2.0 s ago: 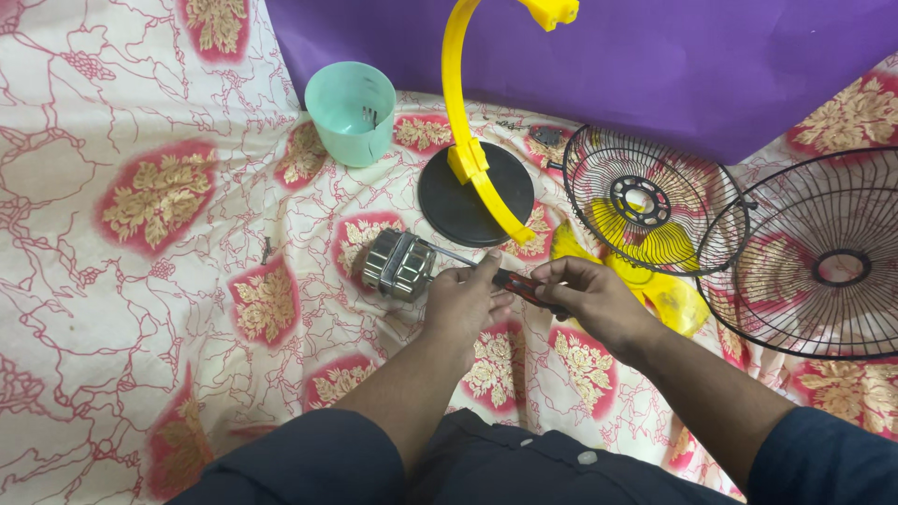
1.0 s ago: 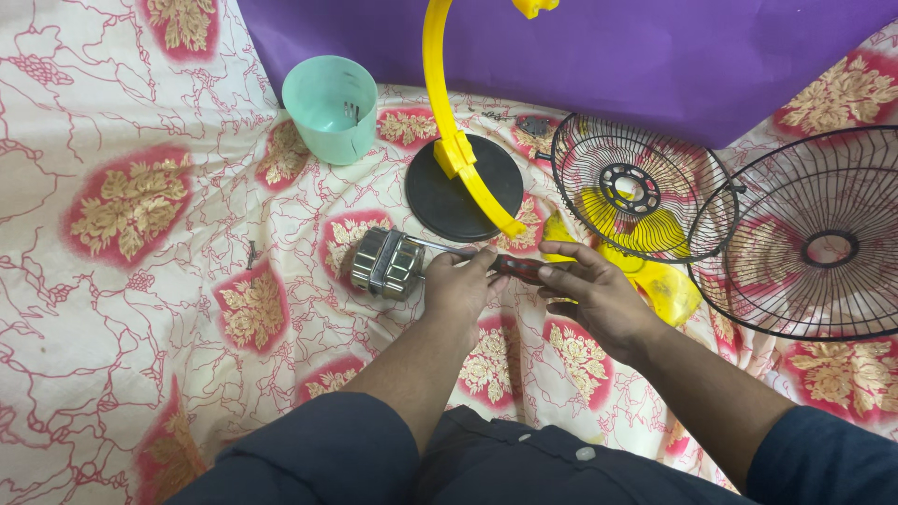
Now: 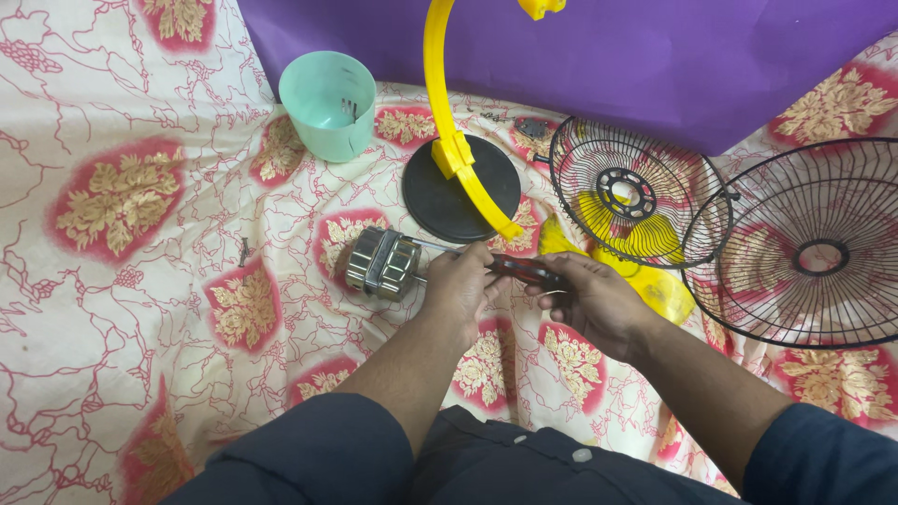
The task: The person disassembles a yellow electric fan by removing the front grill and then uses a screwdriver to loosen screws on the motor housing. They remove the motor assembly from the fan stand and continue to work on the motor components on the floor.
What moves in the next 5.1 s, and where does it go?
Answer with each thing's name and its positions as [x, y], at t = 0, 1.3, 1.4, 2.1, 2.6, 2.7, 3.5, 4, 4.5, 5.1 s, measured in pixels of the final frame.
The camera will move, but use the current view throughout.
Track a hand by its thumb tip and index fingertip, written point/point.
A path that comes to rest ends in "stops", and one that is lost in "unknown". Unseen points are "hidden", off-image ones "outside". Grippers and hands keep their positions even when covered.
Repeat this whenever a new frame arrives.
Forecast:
left hand: [488, 248]/[491, 249] [506, 259]/[498, 263] [507, 258]/[499, 258] [510, 258]/[503, 264] [390, 241]/[373, 212] [384, 247]/[375, 226] [382, 253]/[372, 217] [383, 250]/[376, 220] [376, 231]/[377, 229] [379, 228]/[376, 228]
right hand: [554, 260]/[534, 268] [544, 268]/[530, 268] [545, 259]/[515, 281] [541, 264]/[516, 276] [549, 250]/[525, 266] [546, 254]/[523, 266] [532, 255]/[518, 263] [530, 255]/[516, 261] [524, 275]/[512, 275] [500, 270]/[501, 280]

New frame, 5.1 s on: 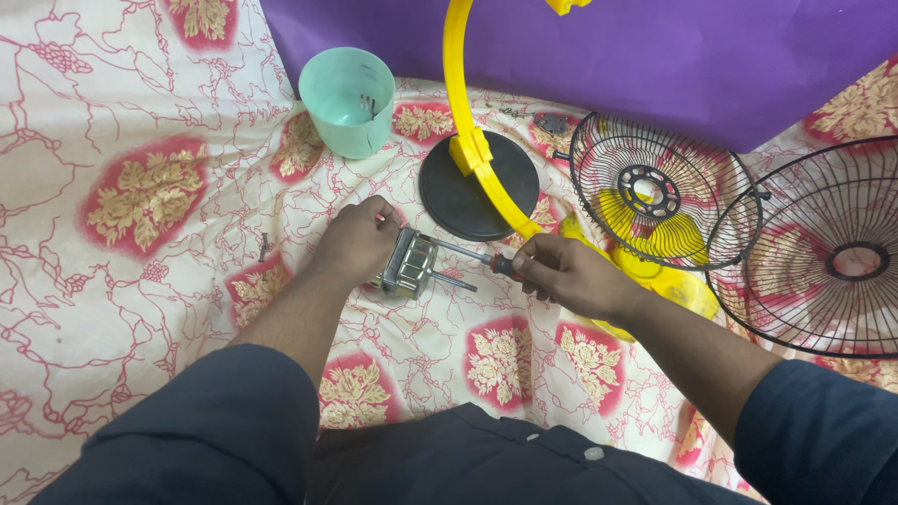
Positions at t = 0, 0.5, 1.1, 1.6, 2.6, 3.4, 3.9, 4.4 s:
red and black screwdriver: [500, 264] [501, 260] [504, 258] [531, 251] [461, 231] [516, 236] [581, 229] [577, 254]
long thin motor bolt: hidden hidden hidden hidden [428, 240] [461, 232] [513, 247] [258, 245]
left hand: [394, 222]/[392, 222] [393, 226]/[392, 221] [389, 226]/[387, 217] [385, 215]/[377, 215] [404, 229]/[402, 229] [421, 232]/[420, 219] [507, 256]/[512, 247] [355, 229]/[352, 221]
right hand: [515, 266]/[516, 276] [513, 275]/[511, 270] [507, 281]/[505, 255] [517, 270]/[521, 274] [423, 246]/[434, 241] [480, 239]/[478, 240] [530, 244]/[535, 240] [543, 251]/[537, 268]

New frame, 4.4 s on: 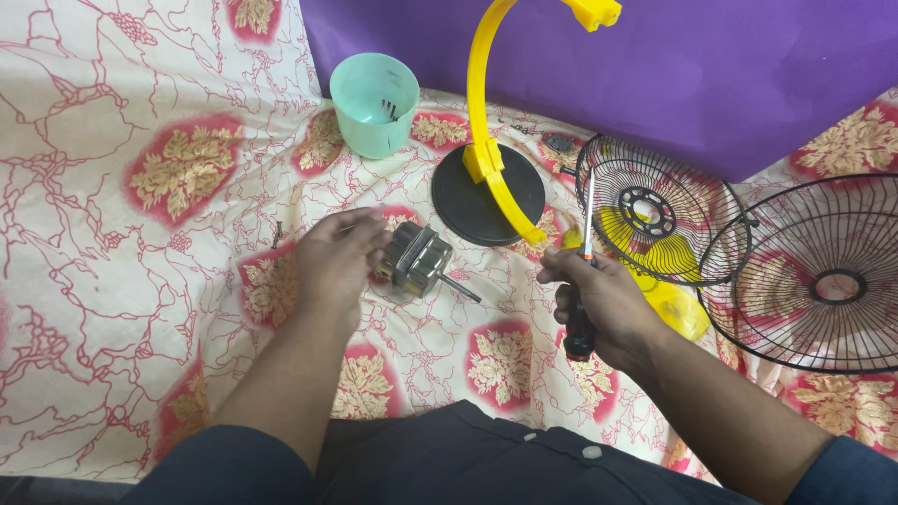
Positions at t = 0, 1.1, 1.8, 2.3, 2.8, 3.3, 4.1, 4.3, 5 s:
red and black screwdriver: [585, 261] [528, 292] [528, 295] [537, 293] [521, 292] [507, 285] [505, 273] stops
left hand: [379, 224]/[376, 216] [436, 292]/[407, 243] [442, 274]/[391, 234] [448, 272]/[407, 216] [449, 297]/[427, 230] [433, 288]/[407, 226] [438, 291]/[410, 225] stops
right hand: [554, 256]/[547, 273] [503, 310]/[495, 302] [493, 303]/[489, 303] [541, 320]/[528, 293] [539, 307]/[518, 293] [522, 300]/[505, 291] [516, 290]/[501, 274] [531, 278]/[513, 261] [535, 281]/[517, 271]

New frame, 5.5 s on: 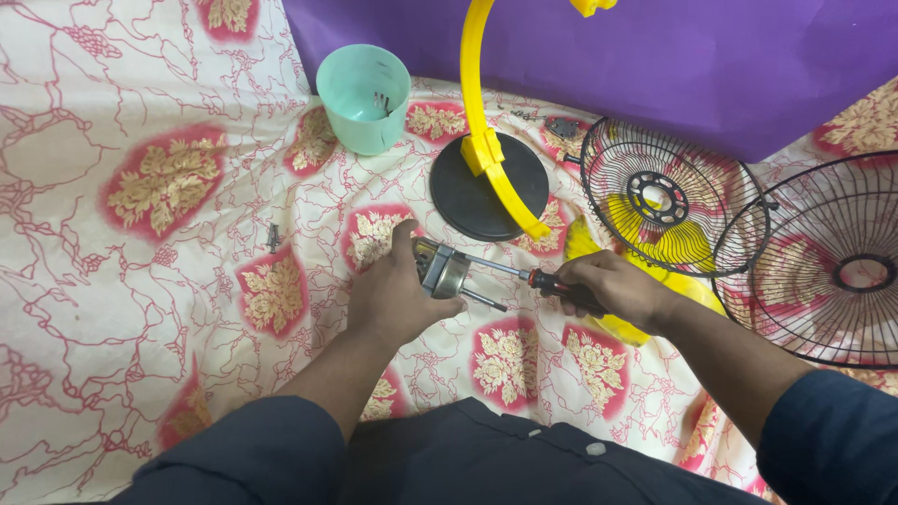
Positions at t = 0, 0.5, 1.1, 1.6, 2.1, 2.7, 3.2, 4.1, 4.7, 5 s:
red and black screwdriver: [537, 279] [536, 279] [532, 284] [533, 280] [539, 292] [538, 288] [541, 281] [529, 292] [495, 274] [493, 268]
metal fan motor: [438, 269] [438, 270] [438, 271] [437, 269] [442, 272] [441, 273] [442, 270] [437, 260] [414, 227] [409, 219]
left hand: [459, 307]/[406, 222] [459, 308]/[407, 231] [457, 309]/[417, 240] [460, 308]/[415, 237] [461, 312]/[431, 237] [459, 319]/[437, 243] [462, 318]/[433, 243] [451, 303]/[416, 211] [429, 266]/[401, 182] [441, 271]/[390, 183]
right hand: [564, 274]/[557, 299] [556, 282]/[554, 302] [544, 292]/[531, 296] [540, 296]/[535, 272] [566, 297]/[543, 296] [560, 299]/[544, 293] [559, 297]/[555, 288] [551, 307]/[535, 302] [517, 290]/[500, 282] [514, 289]/[500, 274]

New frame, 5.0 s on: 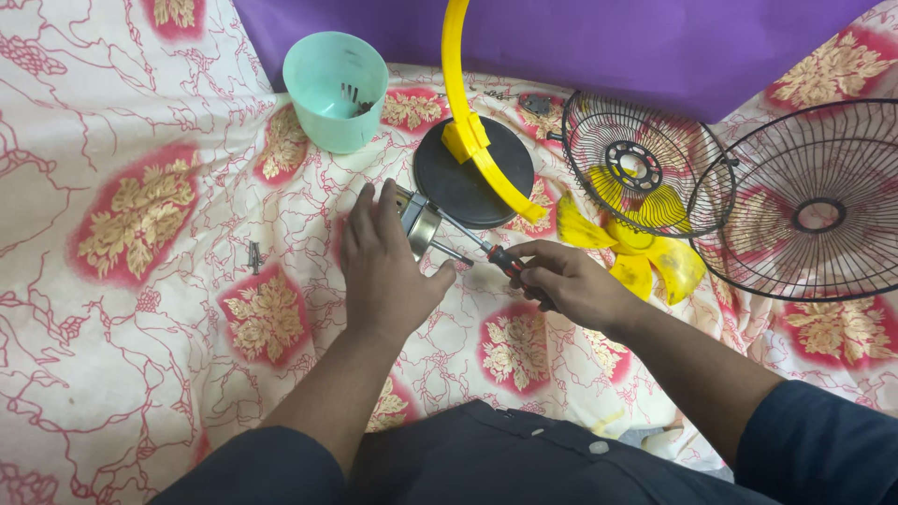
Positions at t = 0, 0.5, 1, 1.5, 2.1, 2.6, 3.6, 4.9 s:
metal fan motor: [411, 219] [404, 224] [414, 222] [411, 223] [403, 228] [405, 230] [401, 229] [391, 222]
left hand: [450, 267]/[387, 183] [508, 264]/[491, 260] [455, 252]/[405, 203] [427, 262]/[389, 181] [502, 245]/[477, 250] [487, 237]/[479, 247] [475, 232]/[462, 238] [463, 232]/[462, 234]
right hand: [526, 276]/[506, 261] [531, 267]/[515, 242] [528, 266]/[508, 241] [528, 288]/[510, 283] [523, 286]/[512, 265] [530, 285]/[518, 276] [537, 279]/[514, 270] [536, 273]/[509, 278]

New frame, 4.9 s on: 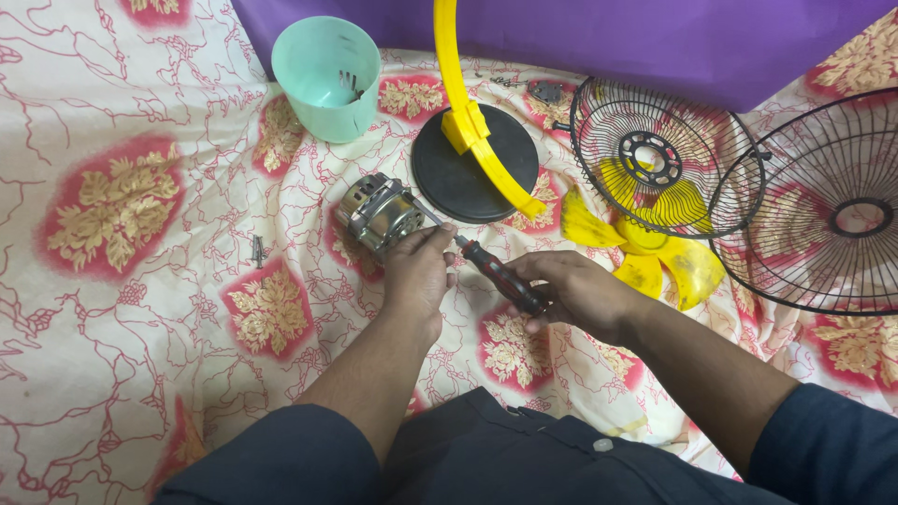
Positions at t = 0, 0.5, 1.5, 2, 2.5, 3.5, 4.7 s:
red and black screwdriver: [474, 252] [473, 253] [473, 250] [471, 250] [480, 255] [473, 252] [501, 178]
metal fan motor: [379, 215] [378, 217] [379, 215] [378, 214] [381, 214] [381, 213] [444, 251]
right hand: [525, 274]/[499, 278] [505, 309]/[499, 287] [506, 298]/[512, 271] [510, 295]/[495, 265] [514, 299]/[498, 282] [512, 280]/[490, 275] [499, 198]/[518, 146]

